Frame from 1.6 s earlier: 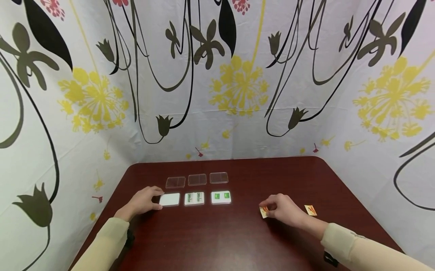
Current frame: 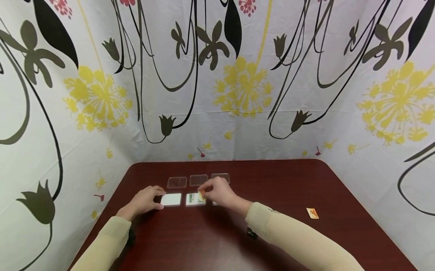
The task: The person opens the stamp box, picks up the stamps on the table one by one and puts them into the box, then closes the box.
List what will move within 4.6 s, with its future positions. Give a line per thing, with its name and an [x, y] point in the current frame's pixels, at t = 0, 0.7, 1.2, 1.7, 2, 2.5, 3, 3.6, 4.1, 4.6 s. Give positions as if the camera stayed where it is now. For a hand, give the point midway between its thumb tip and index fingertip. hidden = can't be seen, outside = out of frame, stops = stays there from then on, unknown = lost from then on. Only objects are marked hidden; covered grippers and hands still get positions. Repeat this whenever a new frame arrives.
orange and yellow stamp: [201, 196] [182, 193] [176, 198] [176, 199] [176, 199] [175, 199] [175, 198] [178, 199] stops
right hand: [204, 193] [184, 192] [179, 194] [179, 196] [180, 197] [179, 198] [179, 197] [186, 189] [195, 190] [218, 203]

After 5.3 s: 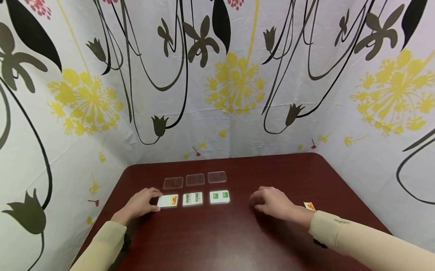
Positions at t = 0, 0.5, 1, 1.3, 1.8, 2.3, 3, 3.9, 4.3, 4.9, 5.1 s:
orange and yellow stamp: [309, 206] [309, 206] [309, 206] [309, 206] [308, 204] [305, 204] [284, 201] [232, 195] [209, 191] [185, 189] [179, 191]
right hand: [257, 203] [287, 201] [308, 199] [310, 204] [309, 206] [305, 206] [285, 200] [233, 194] [210, 189] [187, 188] [182, 188]

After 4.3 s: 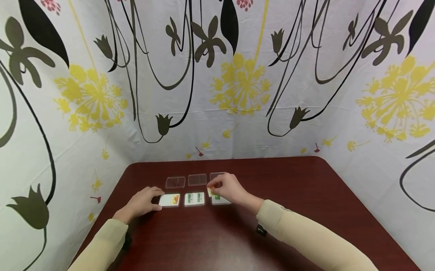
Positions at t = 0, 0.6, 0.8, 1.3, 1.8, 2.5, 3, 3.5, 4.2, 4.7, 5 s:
orange and yellow stamp: [211, 191] [188, 189] [182, 190] [171, 193] [168, 196] [165, 199] stops
left hand: [167, 201] [167, 201] [167, 201] [168, 200] [167, 200] [166, 200] [166, 200] [166, 200] [168, 179] [172, 179] [172, 182]
right hand: [213, 189] [190, 188] [185, 187] [175, 190] [172, 194] [171, 195] [171, 196] [171, 190] [183, 178] [183, 181] [183, 183]

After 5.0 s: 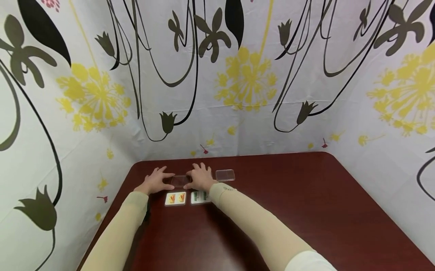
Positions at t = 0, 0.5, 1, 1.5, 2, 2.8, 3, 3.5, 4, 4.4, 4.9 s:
clear plastic lid: [179, 181] [180, 182] [178, 181] [176, 191] [175, 197] [176, 198] stops
left hand: [178, 181] [178, 182] [175, 183] [173, 192] [172, 199] [173, 199] [173, 199] [181, 184] [198, 176] [203, 179] [203, 180]
right hand: [188, 181] [189, 183] [186, 182] [185, 193] [184, 199] [184, 200] [185, 201] [193, 180] [209, 175] [210, 178] [210, 179]

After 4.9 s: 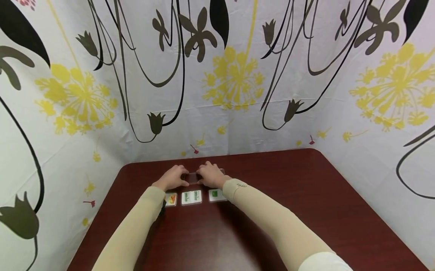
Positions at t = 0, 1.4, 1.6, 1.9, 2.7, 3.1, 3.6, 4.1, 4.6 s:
clear plastic lid: [192, 178] [190, 179] [190, 184] [189, 190] [190, 197] stops
left hand: [193, 179] [190, 181] [189, 184] [189, 192] [191, 199] [191, 199] [191, 200] [191, 193] [205, 174]
right hand: [200, 179] [199, 182] [198, 185] [199, 192] [199, 199] [199, 200] [199, 199] [200, 193] [214, 175]

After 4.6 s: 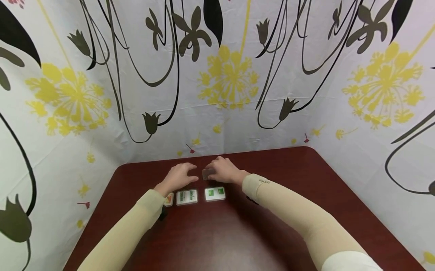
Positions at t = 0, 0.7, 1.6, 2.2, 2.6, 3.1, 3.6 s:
clear plastic lid: [210, 174] [212, 173] [211, 174] [213, 178] [214, 186] [215, 194] [215, 194]
left hand: [201, 173] [212, 173] [211, 177] [211, 180] [212, 189] [214, 195] [213, 197]
right hand: [210, 174] [220, 174] [219, 176] [220, 178] [222, 187] [223, 194] [222, 196]

